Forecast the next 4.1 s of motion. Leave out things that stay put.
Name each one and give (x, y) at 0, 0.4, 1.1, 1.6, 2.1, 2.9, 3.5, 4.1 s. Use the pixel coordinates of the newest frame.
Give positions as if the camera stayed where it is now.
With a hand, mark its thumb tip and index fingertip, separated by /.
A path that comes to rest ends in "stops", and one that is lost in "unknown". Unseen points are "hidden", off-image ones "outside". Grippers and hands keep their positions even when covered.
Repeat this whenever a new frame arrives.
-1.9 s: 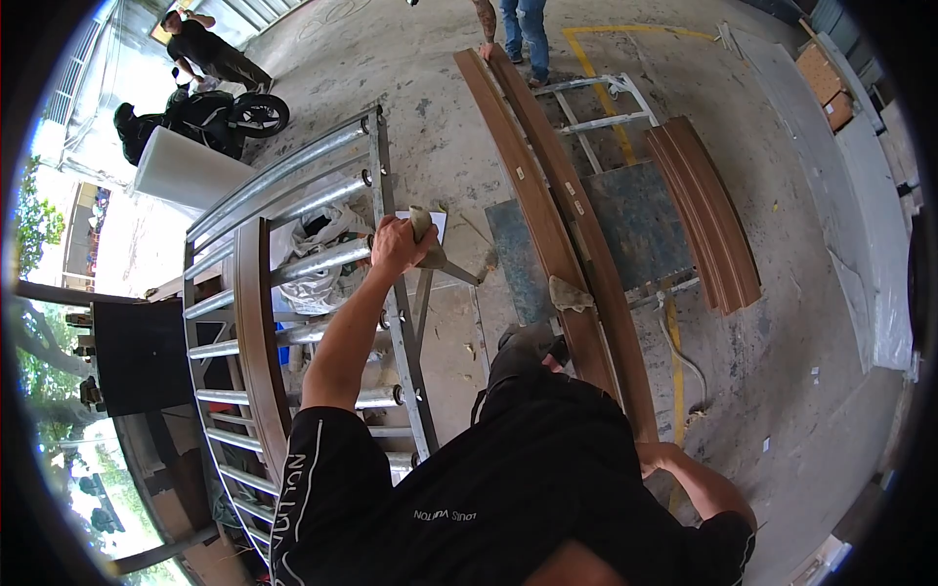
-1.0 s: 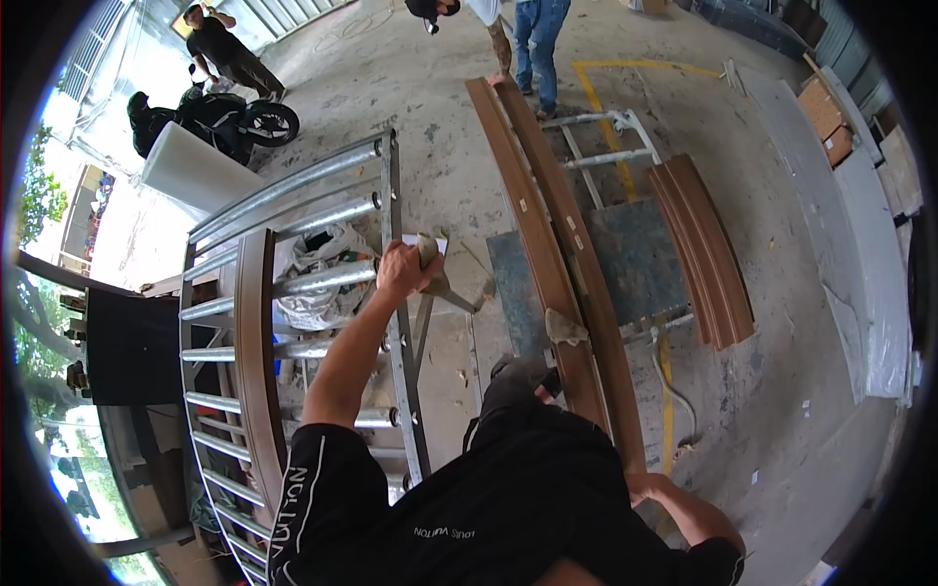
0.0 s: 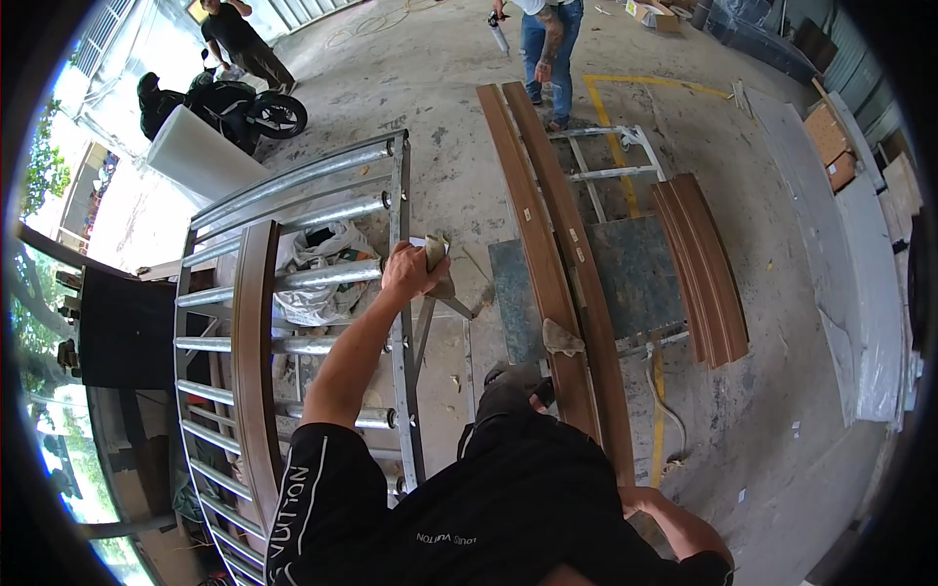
olive-grey wiping rag: (437, 258) (436, 258) (432, 259) (429, 257) (427, 257) (429, 256) (474, 378) (459, 425)
left hand: (447, 260)/(428, 263) (446, 261)/(429, 263) (444, 260)/(426, 264) (444, 259)/(424, 262) (441, 259)/(422, 259) (440, 258)/(430, 242) (477, 358)/(466, 343) (468, 413)/(453, 398)
right hand: (602, 521)/(593, 510) (602, 517)/(592, 508) (595, 518)/(588, 507) (590, 516)/(582, 509) (586, 522)/(580, 512) (602, 542)/(607, 532) (628, 482)/(633, 475) (621, 471)/(623, 466)

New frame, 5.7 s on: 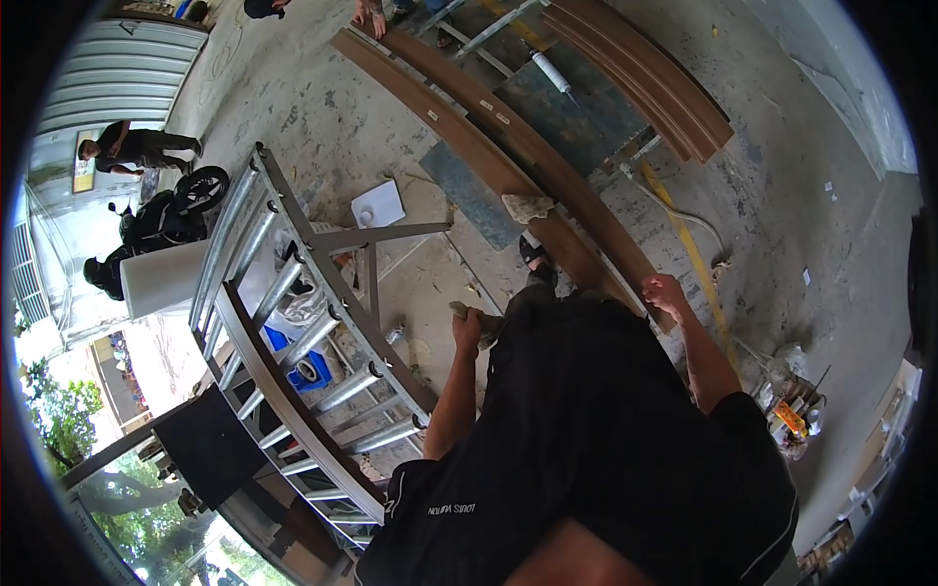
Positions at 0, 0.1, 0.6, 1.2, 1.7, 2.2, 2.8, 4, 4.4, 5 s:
olive-grey wiping rag: (482, 321) (482, 321) (483, 320) (482, 319) (484, 320) (485, 319) (484, 321) (541, 334) (533, 328) (530, 320)
left hand: (477, 309)/(476, 310) (476, 309)/(476, 309) (479, 311)/(479, 311) (477, 308)/(477, 310) (477, 309)/(478, 309) (482, 310)/(481, 309) (481, 309)/(479, 310) (542, 328)/(542, 324) (538, 321)/(535, 320) (536, 315)/(531, 315)
right hand: (641, 288)/(642, 285) (641, 284)/(641, 280) (646, 282)/(645, 282) (640, 283)/(640, 281) (641, 277)/(639, 275) (642, 270)/(642, 272) (640, 276)/(640, 277) (612, 239)/(615, 228) (619, 237)/(626, 238) (626, 243)/(633, 244)

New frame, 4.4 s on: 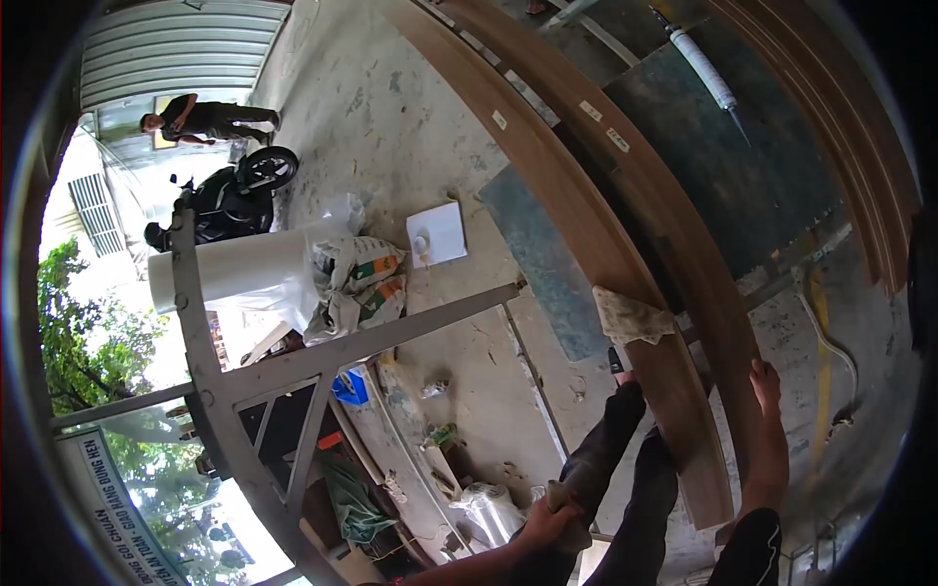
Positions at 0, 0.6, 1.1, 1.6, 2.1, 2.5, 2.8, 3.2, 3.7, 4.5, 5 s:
olive-grey wiping rag: (566, 513) (565, 502) (577, 503) (577, 500) (581, 494) (588, 486) hidden hidden hidden hidden hidden
long wood-grain frame piece with metal slot and two labels: (635, 158) (634, 159) (637, 156) (633, 155) (626, 142) (586, 101) (459, 121) hidden outside outside outside
left hand: (576, 508)/(575, 500) (576, 501)/(572, 492) (587, 500)/(581, 490) (587, 499)/(580, 484) (590, 492)/(581, 476) (595, 475)/(589, 466) (468, 212)/(515, 197) unknown
right hand: (749, 367)/(757, 367) (754, 378)/(761, 379) (761, 382)/(763, 393) (757, 388)/(760, 399) (759, 392)/(762, 405) (765, 448)/(771, 449) outside unknown

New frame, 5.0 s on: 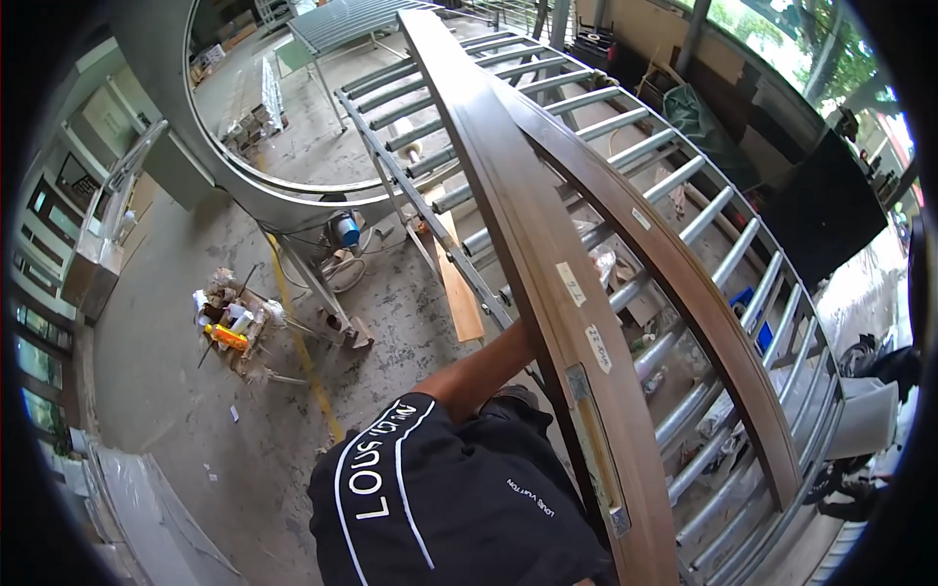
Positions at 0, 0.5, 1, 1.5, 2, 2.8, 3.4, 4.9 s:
olive-grey wiping rag: hidden hidden hidden (524, 327) (498, 317) (516, 336) (523, 333) (596, 290)
long wood-grain frame piece with metal slot and two labels: (605, 377) (561, 286) (551, 243) (536, 248) (527, 249) (547, 263) (554, 250) (554, 250)
left hand: (555, 267)/(593, 260) (494, 205)/(523, 189) (483, 181)/(510, 167) (508, 262)/(527, 273) (536, 270)/(534, 295) (547, 294)/(548, 315) (512, 277)/(534, 301) (447, 211)/(457, 210)
right hand: (672, 560)/(675, 555) (715, 517)/(720, 505) (761, 504)/(764, 490) (722, 431)/(723, 455) (692, 426)/(692, 444) (680, 430)/(682, 446) (696, 408)/(701, 410) (598, 303)/(604, 284)

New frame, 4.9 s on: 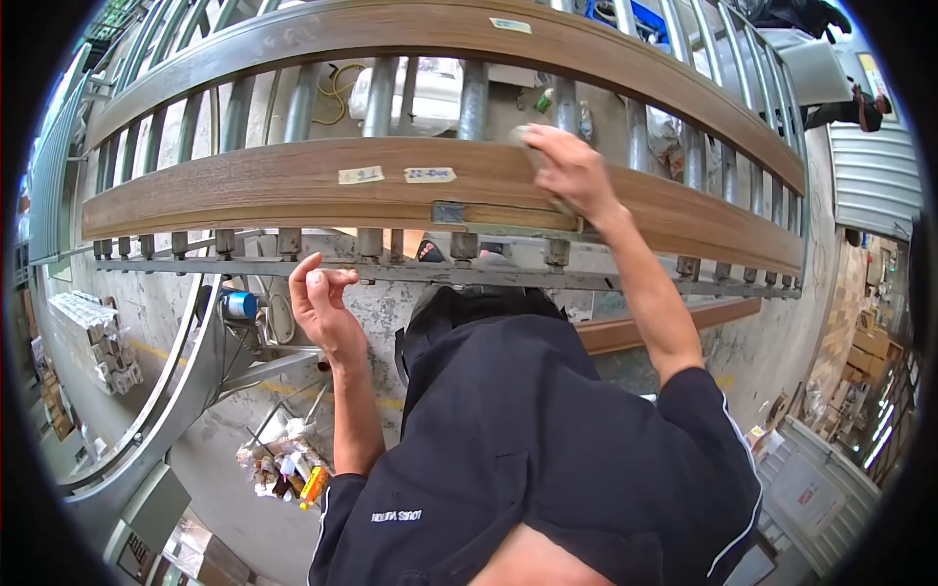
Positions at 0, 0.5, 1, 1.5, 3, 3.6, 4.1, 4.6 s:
olive-grey wiping rag: (533, 154) (626, 187) (645, 175) (578, 162) (432, 143) (328, 153) (260, 158) (373, 140)
left hand: (314, 273)/(317, 253) (311, 323)/(307, 309) (257, 334)/(258, 322) (182, 212)/(166, 204) (206, 209)/(181, 197) (209, 205)/(181, 196) unknown
right hand: (548, 167)/(537, 141) (616, 154)/(621, 146) (654, 158)/(653, 149) (570, 134)/(577, 135) (409, 115)/(430, 110) (312, 122)/(325, 119) (248, 133)/(256, 128) (356, 114)/(370, 109)

